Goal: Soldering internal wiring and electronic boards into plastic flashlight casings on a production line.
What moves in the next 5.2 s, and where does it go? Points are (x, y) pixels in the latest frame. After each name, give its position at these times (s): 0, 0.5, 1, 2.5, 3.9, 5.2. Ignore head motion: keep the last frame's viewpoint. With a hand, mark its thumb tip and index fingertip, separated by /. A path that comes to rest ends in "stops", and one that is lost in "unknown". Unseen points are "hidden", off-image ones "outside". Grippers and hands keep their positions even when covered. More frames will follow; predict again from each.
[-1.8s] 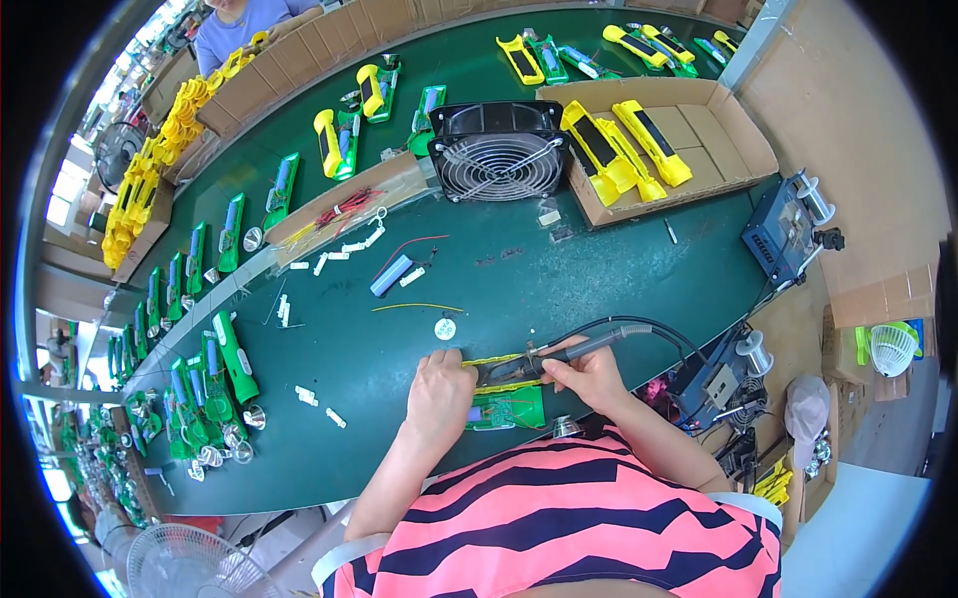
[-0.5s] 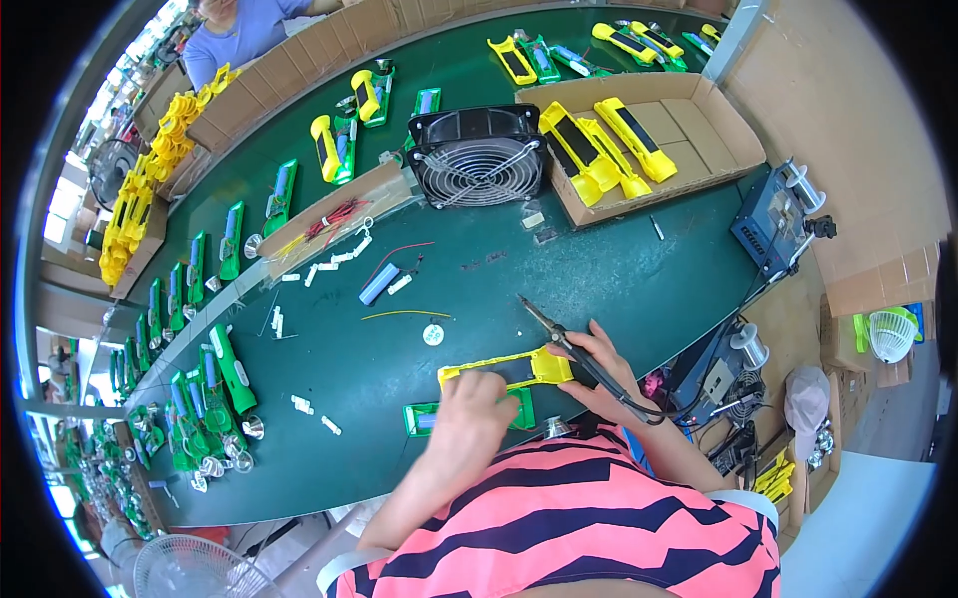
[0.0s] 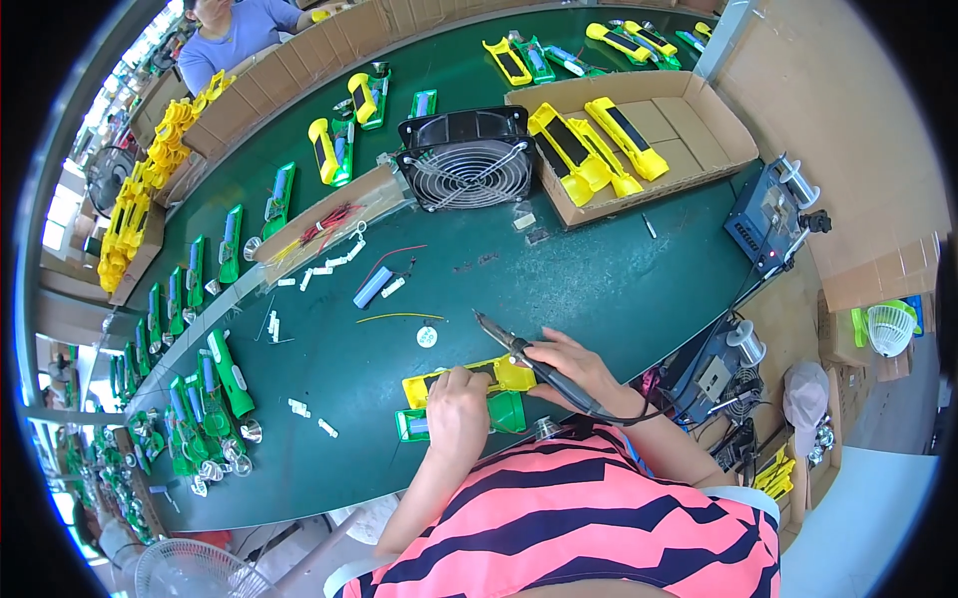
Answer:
soldering iron: (548, 374) (585, 342) (582, 341) (546, 354) (606, 390) (593, 397)
yellow flashlight casing with solar panel: (470, 381) (471, 379) (471, 380) (471, 341) stops
green flashlight casing with battery and board: (461, 419) (461, 419) (461, 419) (462, 396) (469, 389) (466, 384)
left hand: (481, 388)/(485, 383) (480, 385)/(481, 383) (481, 385)/(481, 385) (493, 399)/(491, 391) (475, 400)/(472, 398) (407, 437)/(398, 411)
right hand: (533, 388)/(532, 352) (562, 355)/(559, 344) (553, 358)/(549, 349) (535, 393)/(530, 339) (576, 390)/(579, 379) (561, 402)/(564, 387)

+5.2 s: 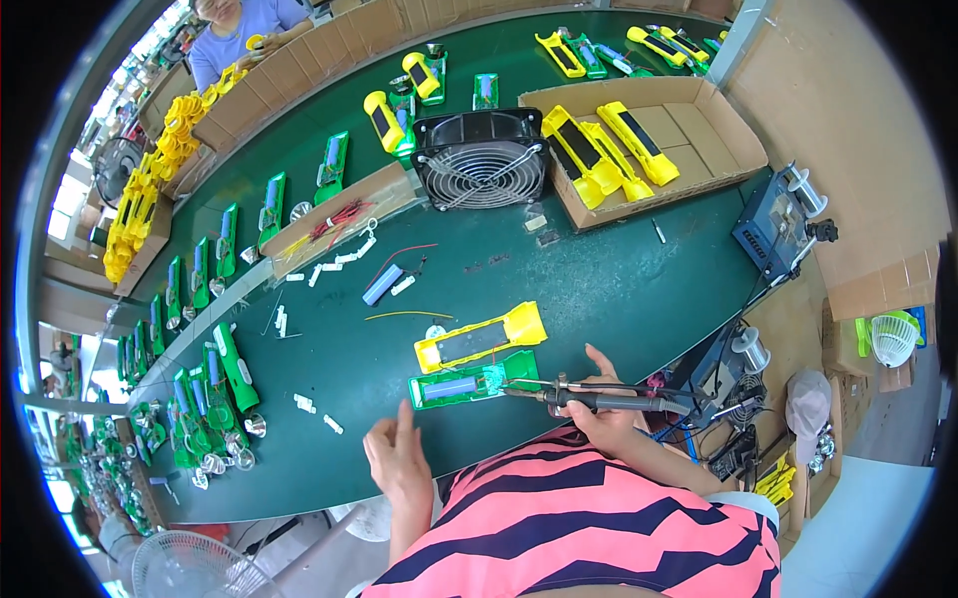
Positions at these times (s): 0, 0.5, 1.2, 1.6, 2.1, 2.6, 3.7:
soldering iron: (599, 399) (599, 400) (595, 394) (595, 393) (603, 390) (643, 371) (661, 152)
yellow flashlight casing with solar panel: (479, 339) (479, 339) (479, 339) (479, 339) (479, 339) (470, 330) (270, 172)
green flashlight casing with battery and board: (473, 383) (473, 380) (473, 380) (473, 380) (474, 380) (475, 376) (285, 182)
left hand: (413, 435)/(405, 408) (476, 407)/(484, 392) (482, 408)/(486, 396) unknown
right hand: (567, 404)/(570, 389) (579, 399)/(580, 387) (568, 399)/(571, 388) (567, 400)/(571, 386) (580, 394)/(584, 375) (623, 364)/(629, 345) (649, 181)/(660, 133)

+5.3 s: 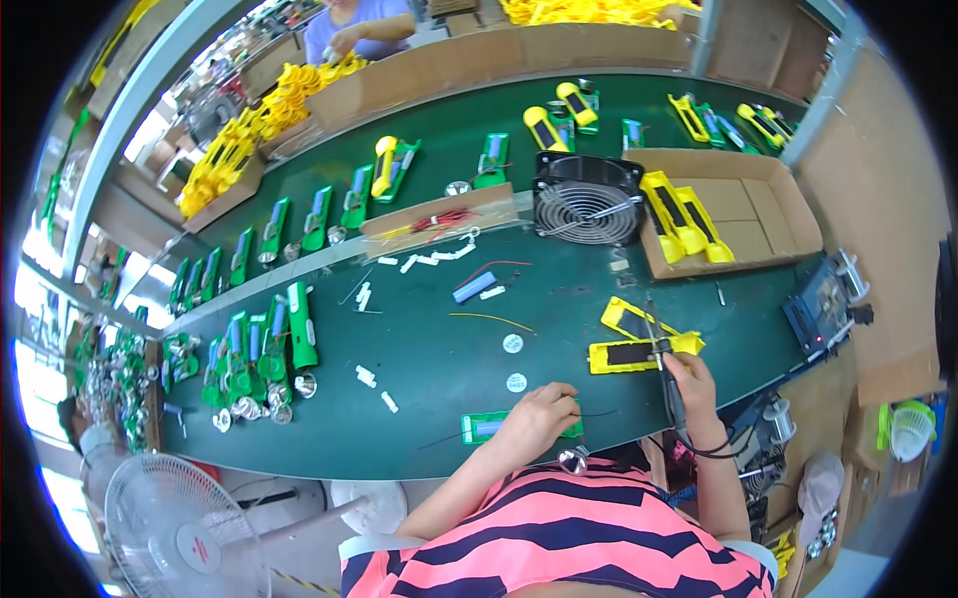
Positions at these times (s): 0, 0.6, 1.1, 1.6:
soldering iron: (669, 386) (610, 420) (598, 386) (593, 390)
yellow flashlight casing with solar panel: (641, 354) (546, 395) (539, 398) (539, 400)
left hand: (570, 420)/(571, 413) (494, 398)/(496, 396) (502, 402)/(504, 405) (500, 403)/(502, 406)
right hand: (664, 382)/(665, 357) (586, 421)/(587, 400) (577, 397)/(575, 386) (573, 398)/(572, 388)

